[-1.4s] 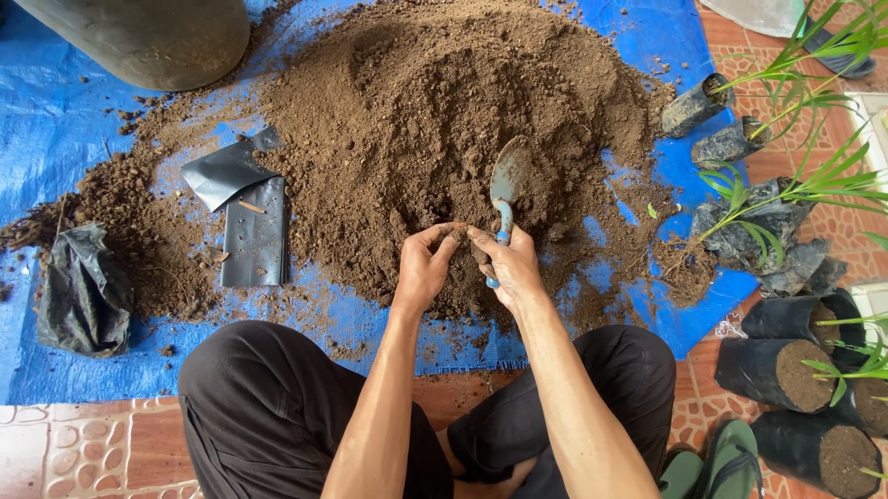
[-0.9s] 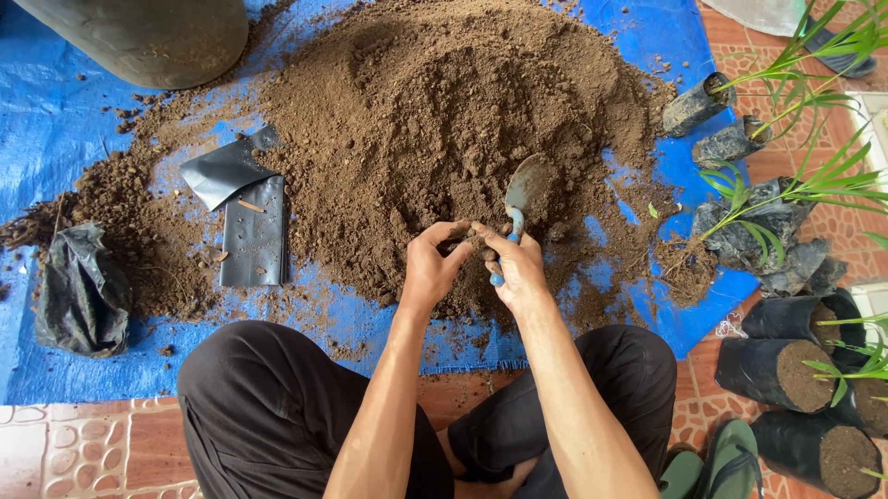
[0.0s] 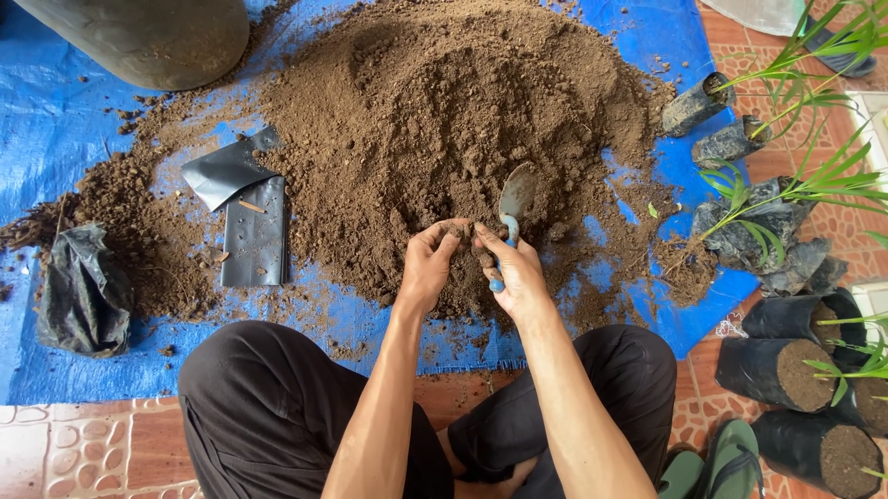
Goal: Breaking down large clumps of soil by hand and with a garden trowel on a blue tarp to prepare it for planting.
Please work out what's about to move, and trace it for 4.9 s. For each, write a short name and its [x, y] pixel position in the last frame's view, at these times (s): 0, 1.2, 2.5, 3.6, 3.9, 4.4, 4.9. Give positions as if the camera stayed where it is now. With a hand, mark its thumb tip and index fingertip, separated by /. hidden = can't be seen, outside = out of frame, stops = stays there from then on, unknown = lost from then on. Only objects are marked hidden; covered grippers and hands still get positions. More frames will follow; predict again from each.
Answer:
light blue garden trowel: [513, 208] [514, 174] [510, 176] [516, 175] [518, 177] [511, 181] [509, 170]
right hand: [476, 228]/[492, 236] [474, 240]/[494, 230] [479, 240]/[495, 232] [466, 232]/[492, 229] [470, 225]/[496, 226] [472, 232]/[492, 227] [462, 241]/[486, 229]

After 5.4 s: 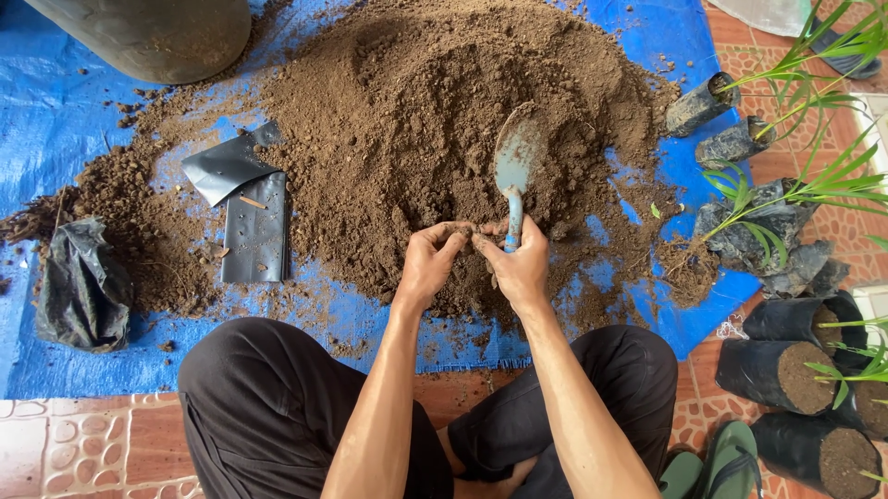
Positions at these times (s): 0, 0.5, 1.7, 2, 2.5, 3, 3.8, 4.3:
light blue garden trowel: [515, 169] [501, 168] [518, 189] [518, 189] [524, 192] [598, 134] [497, 200] [565, 257]
left hand: [460, 239]/[473, 232] [456, 237]/[470, 237] [456, 234]/[468, 237] [451, 231]/[464, 225] [440, 228]/[424, 202] [449, 236]/[404, 212] [443, 231]/[402, 205] [444, 248]/[402, 219]
right hand: [473, 238]/[494, 229] [475, 238]/[493, 234] [476, 232]/[499, 231] [478, 229]/[499, 229] [525, 222]/[520, 235] [598, 158]/[594, 171] [516, 228]/[513, 224] [570, 288]/[573, 293]

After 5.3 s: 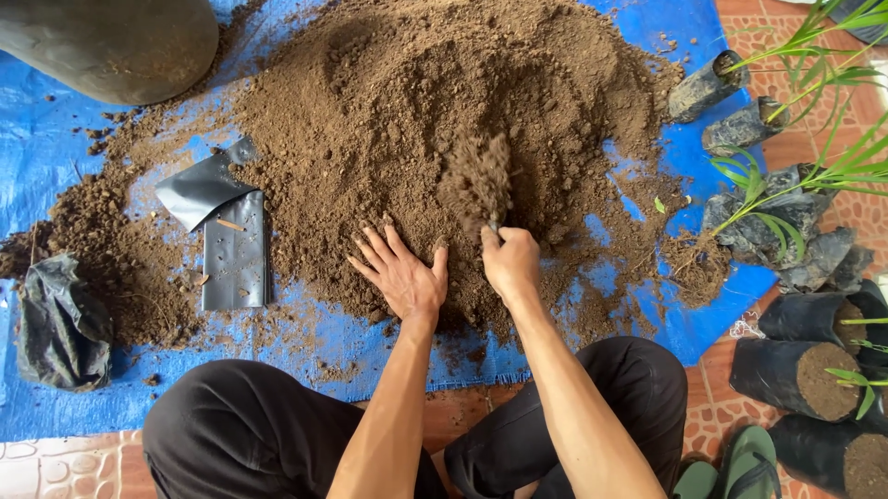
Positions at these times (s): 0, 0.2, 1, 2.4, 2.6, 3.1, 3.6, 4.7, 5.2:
light blue garden trowel: [487, 201] [465, 186] [532, 199] [613, 119] [574, 150] [513, 195] [593, 234] [494, 149] [503, 302]
right hand: [487, 235]/[496, 237] [464, 218]/[469, 213] [541, 223]/[537, 232] [608, 150]/[607, 161] [578, 167]/[578, 184] [527, 220]/[531, 236] [589, 263]/[586, 282] [505, 199]/[506, 203] [501, 332]/[493, 342]

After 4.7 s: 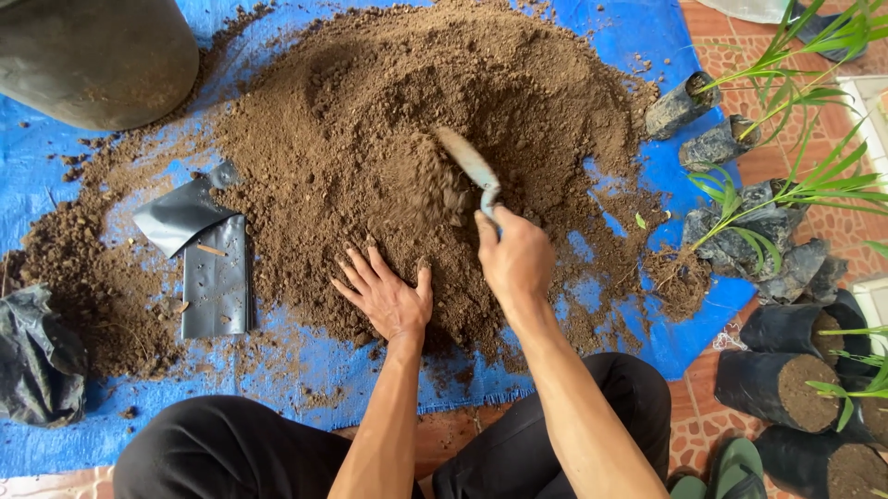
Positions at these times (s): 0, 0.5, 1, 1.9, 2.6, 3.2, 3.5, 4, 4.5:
light blue garden trowel: [475, 168] [489, 319] [466, 258] [511, 294] [448, 273] [449, 200] [453, 181] [491, 308] [435, 286]
left hand: [424, 268]/[372, 247] [422, 265]/[371, 247] [423, 270]/[371, 248] [420, 269]/[371, 247] [418, 275]/[370, 248] [416, 272]/[366, 251] [416, 270]/[367, 251] [409, 271]/[366, 250] [404, 274]/[364, 252]
right hand: [487, 218]/[488, 221] [487, 350]/[479, 360] [463, 255]/[458, 264] [522, 330]/[510, 349] [445, 271]/[442, 280] [458, 228]/[459, 242] [468, 238]/[473, 225] [506, 331]/[510, 367] [435, 288]/[428, 297]

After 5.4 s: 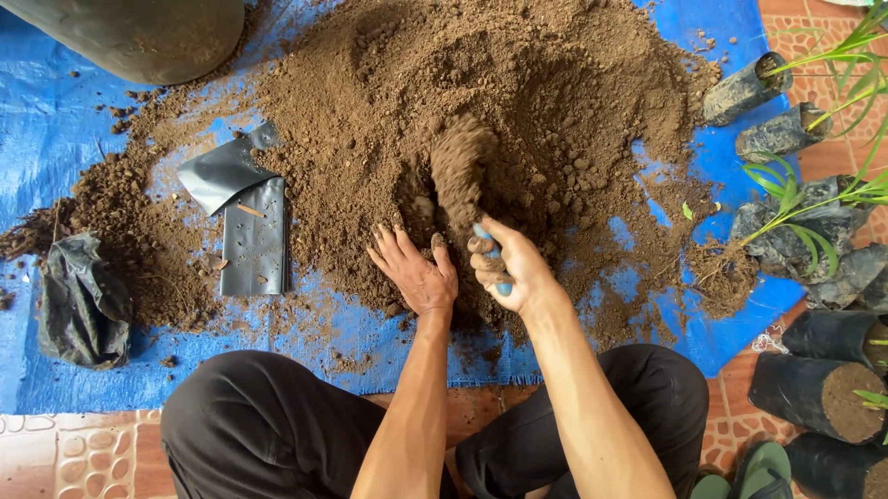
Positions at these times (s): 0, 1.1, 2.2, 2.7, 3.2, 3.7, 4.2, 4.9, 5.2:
light blue garden trowel: [472, 208] [513, 280] [426, 288] [408, 238] [452, 162] [465, 232] [445, 318] [391, 231] [430, 190]
left hand: [441, 244]/[398, 224] [437, 243]/[401, 220] [359, 251]/[338, 234] [364, 245]/[339, 233] [384, 246]/[345, 230] [374, 247]/[345, 230] stops
right hand: [484, 221]/[472, 227] [535, 312]/[538, 332] [425, 285]/[425, 306] [403, 230]/[395, 244] [467, 175]/[461, 182] [481, 278]/[480, 289] [453, 340]/[460, 367] [405, 231]/[397, 241] [452, 197]/[436, 206]

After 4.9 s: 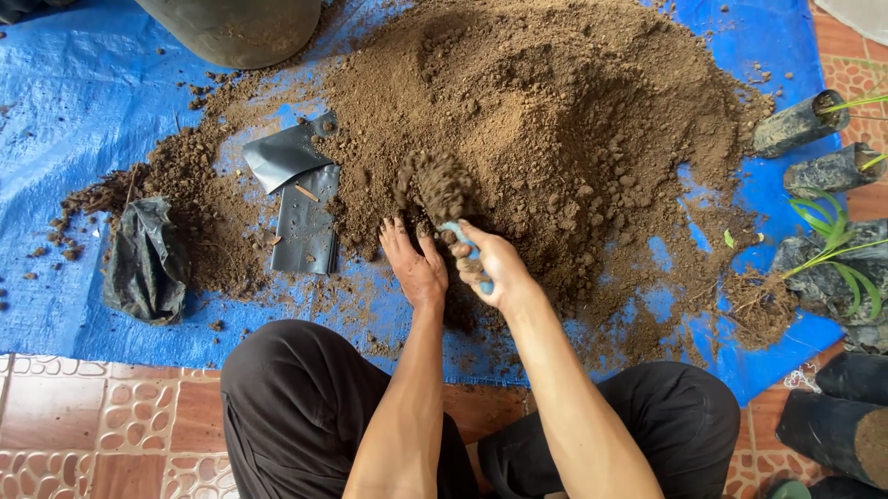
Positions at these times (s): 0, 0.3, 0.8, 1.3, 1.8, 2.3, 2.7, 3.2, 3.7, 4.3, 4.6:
light blue garden trowel: [448, 222] [496, 185] [532, 322] [483, 254] [474, 227] [515, 204] [550, 301] [497, 248] [492, 241] [478, 213] [567, 240]
left hand: [420, 237]/[396, 217] [422, 235]/[399, 217] [457, 233]/[406, 214] [447, 232]/[411, 211] [434, 231]/[415, 209] [433, 235]/[425, 219] [430, 230]/[417, 216] [440, 226]/[422, 208] [453, 236]/[423, 206] [437, 231]/[410, 209] [440, 231]/[409, 208]
right hand: [462, 223]/[452, 232] [518, 193]/[498, 201] [546, 349]/[549, 375] [480, 256]/[476, 273] [484, 229]/[472, 242] [541, 225]/[523, 242] [556, 333]/[564, 332] [489, 246]/[494, 251] [489, 251]/[495, 250] [486, 259]/[493, 245] [573, 284]/[576, 281]

